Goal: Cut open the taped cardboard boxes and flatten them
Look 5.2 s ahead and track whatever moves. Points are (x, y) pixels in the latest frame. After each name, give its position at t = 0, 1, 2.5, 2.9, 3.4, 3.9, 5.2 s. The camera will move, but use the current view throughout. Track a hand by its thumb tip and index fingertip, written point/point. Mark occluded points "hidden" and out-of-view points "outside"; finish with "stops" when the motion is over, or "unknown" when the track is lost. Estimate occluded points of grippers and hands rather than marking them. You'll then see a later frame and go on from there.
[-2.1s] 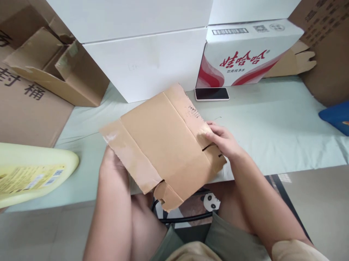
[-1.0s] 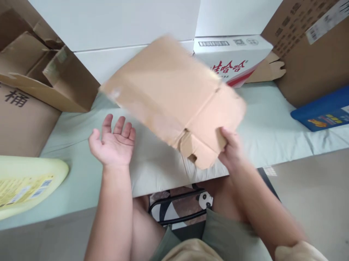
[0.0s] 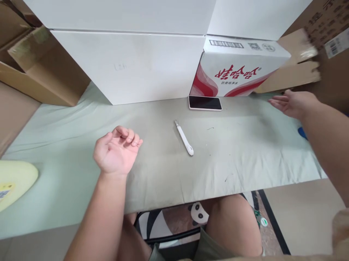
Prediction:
brown cardboard box with clear tape: (41, 67) (41, 67) (161, 150) (159, 154) (161, 154) (162, 152) (158, 152)
left hand: (112, 130)/(123, 138) (5, 151)/(44, 155) (91, 135)/(112, 135) (101, 135)/(113, 131) (105, 134)/(113, 124) (112, 135)/(118, 124) (137, 163)/(154, 152)
right hand: (286, 90)/(283, 91) (58, 103)/(52, 102) (187, 166)/(195, 148) (184, 185)/(174, 165) (184, 188)/(178, 160) (180, 174)/(175, 168) (180, 173)/(175, 169)

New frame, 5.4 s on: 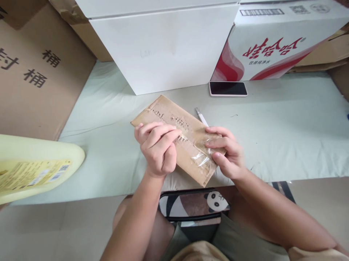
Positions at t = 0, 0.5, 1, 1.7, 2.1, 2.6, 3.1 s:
brown cardboard box with clear tape: (180, 138) (180, 138) (179, 138) (180, 138) (179, 138) (167, 136) (160, 135)
left hand: (168, 143)/(184, 135) (168, 143)/(183, 137) (172, 146)/(187, 141) (170, 148)/(178, 129) (168, 147)/(178, 131) (149, 145)/(165, 130) (140, 143)/(156, 129)
right hand: (209, 153)/(204, 150) (210, 153)/(204, 150) (210, 152)/(204, 150) (210, 154)/(203, 149) (213, 158)/(204, 146) (220, 134)/(203, 124) (199, 142)/(191, 141)

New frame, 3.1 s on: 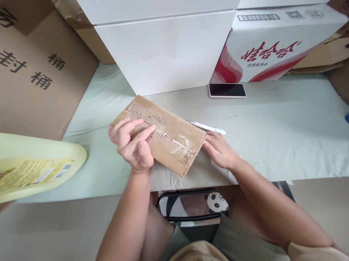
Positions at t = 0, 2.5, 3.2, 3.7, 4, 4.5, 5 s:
brown cardboard box with clear tape: (160, 135) (179, 149) (172, 154) (177, 153) (190, 152) stops
white utility knife: (209, 128) (209, 128) (209, 128) (209, 116) (219, 103) (192, 144) (193, 147)
left hand: (141, 142)/(156, 129) (148, 126)/(151, 135) (146, 133)/(150, 122) (151, 132)/(154, 121) (160, 131)/(165, 121) (162, 132)/(168, 122) (163, 131)/(168, 123)
right hand: (199, 142)/(190, 141) (197, 156)/(185, 131) (200, 141)/(191, 130) (213, 122)/(211, 120) (218, 130)/(210, 114) (199, 158)/(183, 147) (197, 157)/(181, 140)

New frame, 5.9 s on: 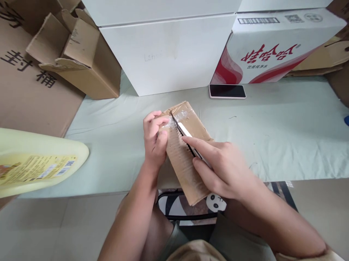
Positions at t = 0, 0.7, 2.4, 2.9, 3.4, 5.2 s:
brown cardboard box with clear tape: (187, 151) (185, 151) (169, 127) (184, 118) (190, 112) (169, 123)
white utility knife: (191, 142) (202, 150) hidden hidden hidden hidden
left hand: (163, 131)/(169, 123) (156, 126)/(157, 112) unknown
right hand: (198, 158)/(181, 143) (207, 165)/(185, 149) (223, 136)/(208, 115) (222, 124)/(212, 113) (215, 126)/(203, 115) (213, 126)/(210, 125)

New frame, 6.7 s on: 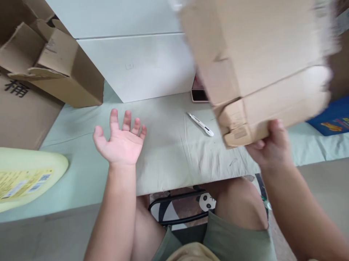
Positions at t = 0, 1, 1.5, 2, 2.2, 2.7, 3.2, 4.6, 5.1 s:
brown cardboard box with clear tape: (259, 69) (287, 58) (279, 66) (271, 68) stops
brown cardboard box with torn flaps: (55, 69) (55, 69) (55, 69) (55, 69) (55, 69) (49, 71) (78, 99) (158, 135) (162, 136)
left hand: (93, 123)/(114, 112) (111, 116)/(129, 119) (120, 113)/(133, 118) (114, 114)/(129, 119) (94, 120)/(114, 122) (35, 136)/(73, 135) (32, 155)/(43, 151) (123, 123)/(119, 115) (124, 122)/(124, 114)
right hand: (269, 117)/(260, 119) (269, 93)/(272, 85) (266, 83)/(262, 78) unknown

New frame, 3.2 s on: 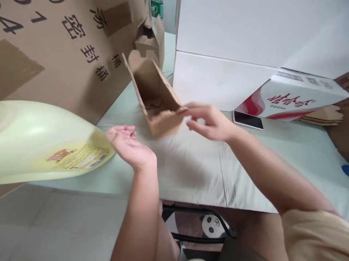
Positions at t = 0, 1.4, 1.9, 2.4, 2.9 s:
brown cardboard box with torn flaps: (155, 94) (206, 144) (210, 146) (210, 153) (211, 157)
left hand: (118, 133)/(125, 132) (197, 127)/(192, 118) (194, 125)/(194, 118) (193, 127)/(196, 119) (190, 129)/(201, 124)
right hand: (184, 123)/(176, 123) (247, 169)/(242, 153) (253, 170)/(241, 157) (251, 166)/(240, 147) (255, 171)/(241, 152)

